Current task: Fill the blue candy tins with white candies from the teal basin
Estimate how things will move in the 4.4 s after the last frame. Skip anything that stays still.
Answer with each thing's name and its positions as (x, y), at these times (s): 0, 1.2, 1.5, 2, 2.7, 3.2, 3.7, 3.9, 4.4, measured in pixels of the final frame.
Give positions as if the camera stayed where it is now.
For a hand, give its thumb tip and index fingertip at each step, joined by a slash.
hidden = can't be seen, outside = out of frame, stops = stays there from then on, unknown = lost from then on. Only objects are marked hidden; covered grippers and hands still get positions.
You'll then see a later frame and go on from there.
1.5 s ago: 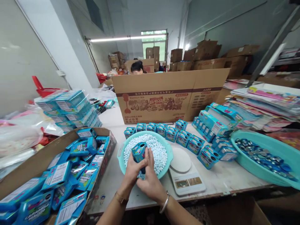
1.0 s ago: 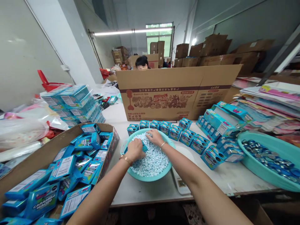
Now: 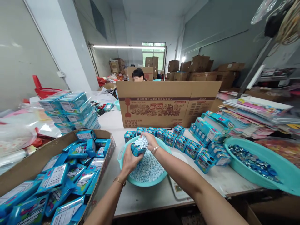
pair of blue candy tins: (138, 149) (142, 151) (141, 159) (141, 150) (141, 151) (142, 149) (142, 149) (140, 146) (138, 152)
left hand: (142, 153)/(135, 142) (144, 157)/(139, 145) (139, 165)/(139, 154) (143, 156)/(139, 144) (144, 154)/(137, 143) (144, 154)/(139, 143) (144, 155)/(139, 143) (145, 153)/(138, 142) (143, 160)/(136, 147)
right hand: (140, 133)/(142, 134) (144, 133)/(141, 139) (148, 146)/(150, 148) (144, 135)/(144, 137) (141, 136)/(142, 137) (140, 136)/(141, 138) (144, 129)/(141, 138) (146, 129)/(142, 136) (152, 131)/(145, 137)

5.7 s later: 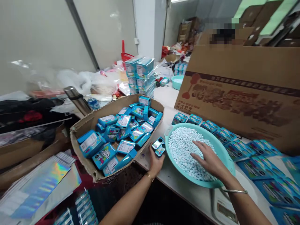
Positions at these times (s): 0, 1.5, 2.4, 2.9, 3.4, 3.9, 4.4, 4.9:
pair of blue candy tins: hidden (167, 133) (190, 138) (187, 140) (194, 148) (193, 143) (186, 145) (192, 148)
left hand: (164, 154)/(153, 143) (158, 140)/(168, 123) (186, 143)/(188, 132) (186, 149)/(185, 138) (192, 153)/(191, 142) (189, 149)/(189, 134) (183, 150)/(186, 138) (186, 151)/(190, 140)
right hand: (192, 154)/(191, 143) (180, 122)/(162, 125) (178, 160)/(173, 155) (189, 152)/(184, 146) (200, 136)/(197, 138) (199, 130)/(197, 133) (208, 133)/(201, 133) (199, 133)/(199, 136)

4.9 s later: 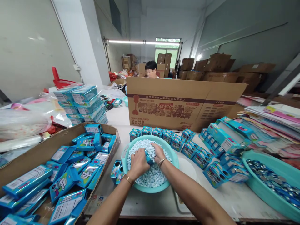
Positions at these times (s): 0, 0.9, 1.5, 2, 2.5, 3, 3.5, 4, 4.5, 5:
pair of blue candy tins: (149, 157) (148, 155) (147, 153) (143, 158) (138, 161) (148, 153) (150, 154) (147, 155) (142, 160) (107, 210)
left hand: (145, 163)/(146, 151) (149, 160)/(145, 147) (151, 160)/(145, 146) (148, 168)/(140, 152) (143, 172)/(134, 155) (151, 162)/(145, 148) (153, 163)/(147, 148) (152, 165)/(144, 150) (149, 178)/(141, 156) outside/(107, 198)
right hand: (150, 141)/(151, 144) (148, 136)/(147, 140) (154, 131)/(151, 137) (157, 139)/(154, 141) (150, 160)/(149, 159) (156, 135)/(156, 138) (153, 137)/(151, 142) (153, 138)/(149, 141) (160, 147)/(148, 147) (156, 155)/(155, 156)

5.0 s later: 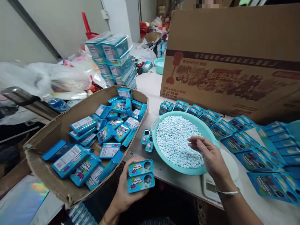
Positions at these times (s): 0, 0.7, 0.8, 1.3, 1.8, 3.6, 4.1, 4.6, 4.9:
pair of blue candy tins: (141, 176) (139, 150) stops
pair of blue candy tins: hidden hidden hidden (70, 159) (74, 169) (177, 131) (176, 131) (177, 127) (179, 128)
left hand: (148, 187)/(139, 161) (150, 154)/(133, 145) (149, 164)/(132, 152) (75, 164)/(66, 146) (80, 184)/(57, 148) (172, 136)/(175, 128) (176, 137)/(174, 121) (179, 136)/(175, 119) (179, 137)/(177, 121)
right hand: (197, 140)/(192, 139) (134, 133)/(135, 127) (114, 137)/(112, 128) (106, 141)/(106, 131) (138, 146)/(137, 137) (177, 117)/(180, 124) (188, 114)/(185, 116) (187, 113)/(186, 116) (190, 110)/(184, 117)

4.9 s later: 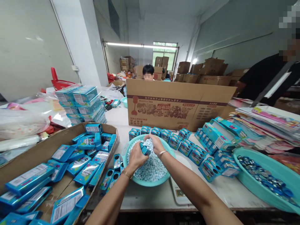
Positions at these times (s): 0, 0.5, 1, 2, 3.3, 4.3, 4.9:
pair of blue candy tins: (145, 149) (145, 150) (146, 151) (146, 159) (145, 148) (145, 152) (145, 155)
left hand: (146, 157)/(142, 143) (148, 157)/(143, 144) (148, 157)/(143, 144) (142, 163)/(143, 154) (147, 156)/(144, 143) unknown
right hand: (148, 132)/(146, 138) (149, 132)/(146, 139) (148, 133)/(145, 140) (148, 145)/(150, 149) (148, 131)/(146, 138) (152, 133)/(147, 140) (157, 137)/(148, 140)

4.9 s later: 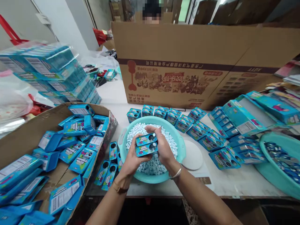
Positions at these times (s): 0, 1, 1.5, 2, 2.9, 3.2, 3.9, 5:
pair of blue candy tins: (146, 144) (137, 151) (146, 140) (147, 141) (127, 110) (117, 103) (121, 108) (121, 108)
pair of blue candy tins: hidden hidden hidden hidden hidden hidden (81, 130) (150, 176)
left hand: (151, 157)/(141, 136) (143, 163)/(134, 139) (146, 150)/(142, 133) (152, 151)/(146, 133) (109, 182)/(91, 153) (26, 185)/(8, 162) (77, 141)/(74, 135) (133, 179)/(133, 159)
right hand: (164, 124)/(150, 126) (152, 150)/(152, 149) (154, 120)/(155, 121) (152, 122)/(148, 126) (131, 114)/(126, 97) (120, 106)/(120, 97) (85, 128)/(86, 119) (159, 191)/(158, 166)

